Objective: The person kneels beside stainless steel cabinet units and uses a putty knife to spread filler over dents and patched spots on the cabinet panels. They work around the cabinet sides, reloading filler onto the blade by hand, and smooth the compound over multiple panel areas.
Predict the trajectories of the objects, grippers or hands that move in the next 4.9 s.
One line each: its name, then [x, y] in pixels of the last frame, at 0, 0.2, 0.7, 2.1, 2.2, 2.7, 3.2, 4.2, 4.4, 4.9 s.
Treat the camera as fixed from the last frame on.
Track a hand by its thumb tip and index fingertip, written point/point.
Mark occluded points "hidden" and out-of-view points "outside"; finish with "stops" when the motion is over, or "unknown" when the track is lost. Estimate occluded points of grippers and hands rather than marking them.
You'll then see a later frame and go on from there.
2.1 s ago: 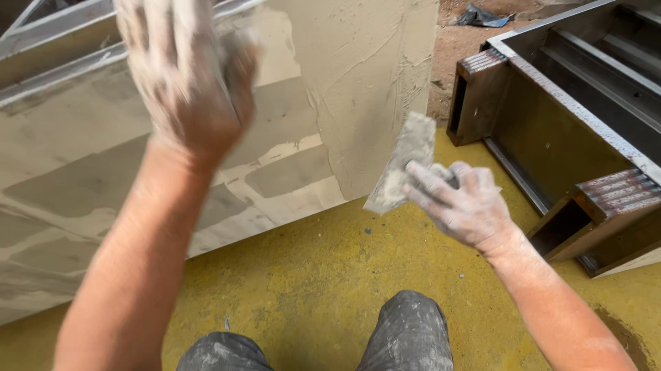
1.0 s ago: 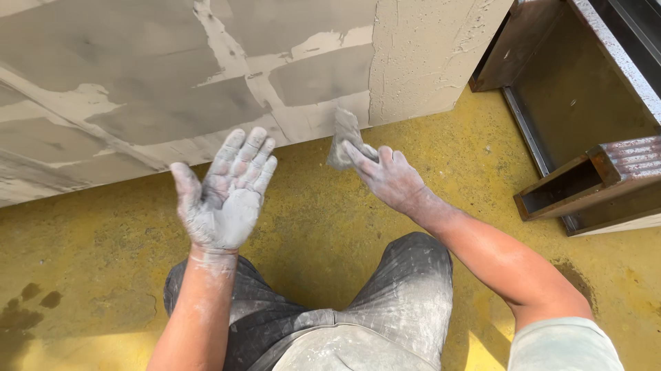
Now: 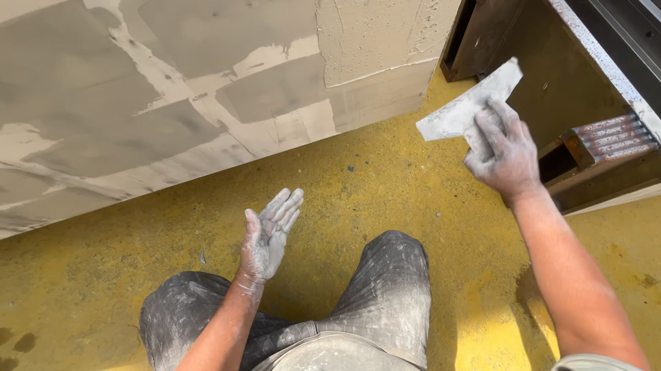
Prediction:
wide putty knife: [474, 108] [407, 210] [346, 196] [467, 111] [425, 189] [387, 208] [303, 246] outside outside [334, 271]
left hand: [258, 206]/[298, 188] [303, 211]/[349, 194] [261, 177]/[334, 157] [268, 205]/[314, 174] [298, 210]/[342, 184] [224, 182]/[308, 159] [187, 179]/[265, 141] [251, 193]/[299, 183] [255, 194]/[297, 180] [298, 197]/[335, 177]
right hand: [475, 150]/[477, 115] [425, 247]/[401, 210] [382, 234]/[358, 201] [469, 160]/[474, 110] [431, 225]/[416, 192] [412, 228]/[373, 199] [351, 257]/[310, 250] outside [621, 11]/outside [359, 283]/[326, 270]

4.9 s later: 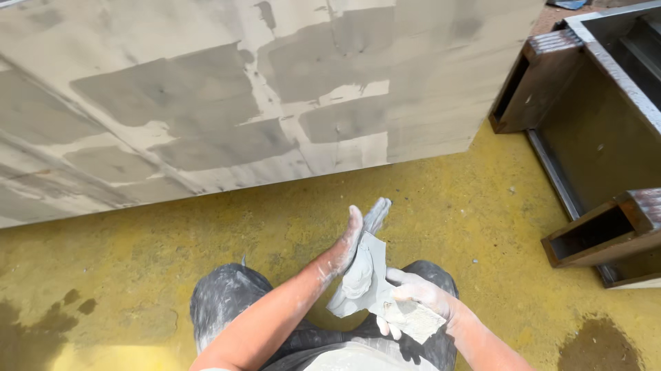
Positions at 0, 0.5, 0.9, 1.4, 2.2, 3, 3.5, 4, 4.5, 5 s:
wide putty knife: [370, 285] [341, 214] [332, 128] [365, 167] [483, 193] [524, 182] outside [256, 119] [340, 36] outside
left hand: [347, 213]/[380, 203] [276, 198]/[334, 180] [130, 212]/[199, 153] [182, 215]/[245, 186] [236, 224]/[274, 212] [257, 228]/[287, 225] [280, 214]/[318, 212] [273, 217]/[312, 217] [281, 219]/[318, 217] [291, 208]/[328, 210]
right hand: [393, 300]/[362, 284] [362, 252]/[342, 221] [339, 169]/[328, 134] [352, 199]/[364, 168] [465, 199]/[473, 183] [504, 175]/[514, 171] outside [247, 153]/[233, 140] [372, 81]/[335, 46] outside

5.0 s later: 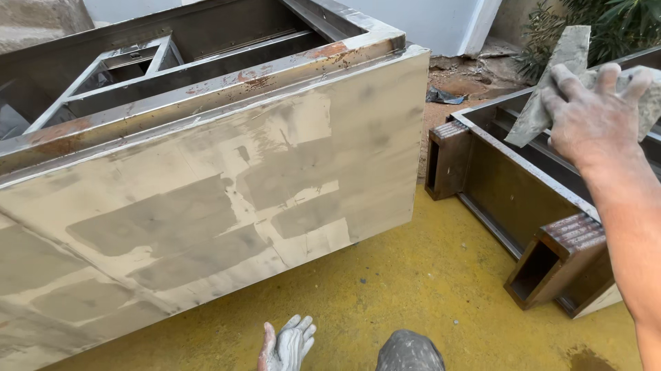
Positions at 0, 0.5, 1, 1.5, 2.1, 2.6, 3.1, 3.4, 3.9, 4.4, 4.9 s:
wide putty knife: [559, 89] [400, 311] outside [449, 247] outside [401, 51] [430, 60] [436, 45] [375, 40] [366, 37] [380, 23]
left hand: [270, 309]/[306, 304] [256, 323]/[287, 314] outside [246, 230]/[299, 226] outside/[232, 40] [161, 19]/[264, 78] [214, 46]/[278, 73] [216, 110]/[273, 69] [199, 53]/[265, 63] [194, 54]/[263, 64] [205, 50]/[275, 82]
right hand: [553, 124]/[531, 97] [424, 336]/[393, 306] outside [492, 267]/[441, 269] outside [457, 42]/[403, 49] [486, 47]/[436, 56] [479, 36]/[431, 50] [426, 26]/[385, 35] [409, 28]/[373, 34] [409, 20]/[380, 25]

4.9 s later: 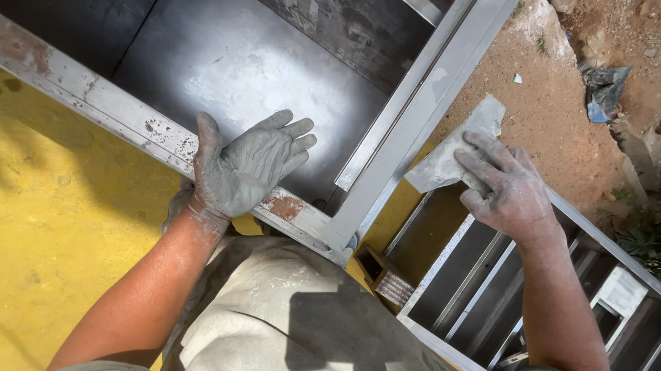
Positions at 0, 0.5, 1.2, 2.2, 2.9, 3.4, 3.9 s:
wide putty knife: [463, 150] [432, 145] [313, 277] [274, 273] [283, 236] [302, 276] [315, 294]
left hand: [194, 115]/[288, 118] [197, 88]/[266, 157] [209, 95]/[245, 177] [174, 86]/[215, 180] [156, 90]/[198, 182] [164, 92]/[198, 185] [165, 95]/[197, 185]
right hand: [470, 187]/[458, 152] [410, 172]/[424, 149] [272, 303]/[298, 277] [242, 281]/[262, 257] [245, 261]/[269, 235] [263, 304]/[283, 273] [289, 336]/[336, 297]

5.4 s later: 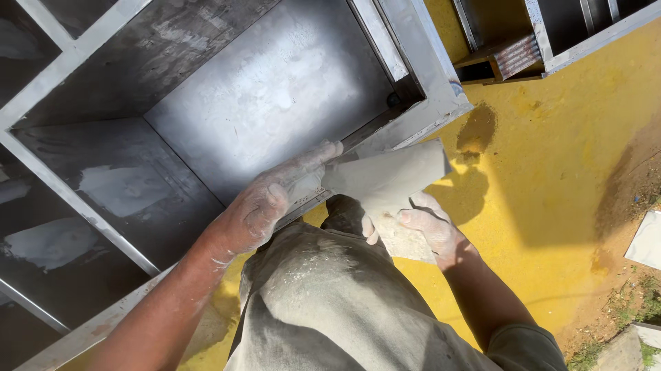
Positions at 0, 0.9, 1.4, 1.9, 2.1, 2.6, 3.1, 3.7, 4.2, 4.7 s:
wide putty knife: [390, 189] [169, 182] [244, 192] [260, 166] [282, 169] [338, 186] [505, 132] [417, 176] outside [517, 64]
left hand: [271, 176]/[324, 142] [220, 226]/[212, 209] [273, 233]/[269, 221] [279, 224]/[276, 204] [270, 221]/[281, 199] [299, 215]/[319, 198] [453, 168]/[432, 179] [348, 177]/[384, 96] [258, 283]/[274, 194] [278, 277]/[281, 194]
right hand: [402, 211]/[370, 199] [301, 212]/[310, 178] [423, 149]/[405, 110] [402, 131]/[400, 79] [411, 137]/[404, 89] [383, 241]/[367, 206] [513, 154]/[480, 131] [459, 176]/[441, 182] outside [535, 104]/[516, 59]

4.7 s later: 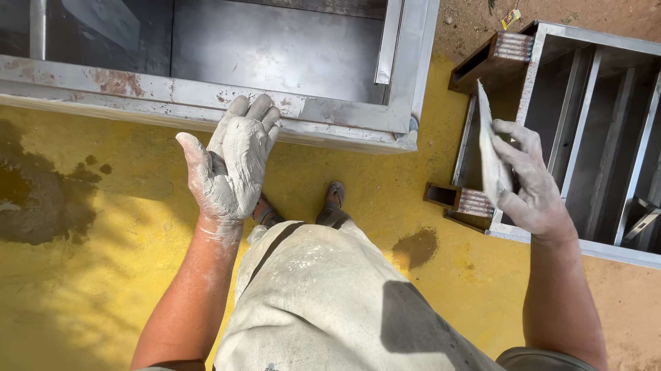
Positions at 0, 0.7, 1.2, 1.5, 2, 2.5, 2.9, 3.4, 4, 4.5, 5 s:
wide putty knife: [494, 149] [460, 165] [359, 168] [358, 191] [364, 214] [378, 157] [342, 172] [314, 155] [315, 151] [318, 146] [307, 140]
left hand: [181, 143]/[248, 103] [297, 94]/[347, 65] [244, 31]/[307, 59] [241, 50]/[304, 85] [397, 155]/[380, 177] [342, 171]/[346, 166] [311, 202]/[326, 197] [319, 199]/[313, 198] [319, 190]/[314, 190] [320, 185]/[313, 185] [309, 187]/[302, 180]
right hand: [487, 195]/[496, 143] [469, 201]/[463, 165] [339, 197]/[360, 178] [334, 228]/[354, 203] [373, 249]/[352, 211] [405, 196]/[386, 145] [367, 206]/[349, 170] [361, 175]/[399, 148] [410, 151]/[399, 116] [410, 125]/[389, 100] [413, 126]/[387, 104]

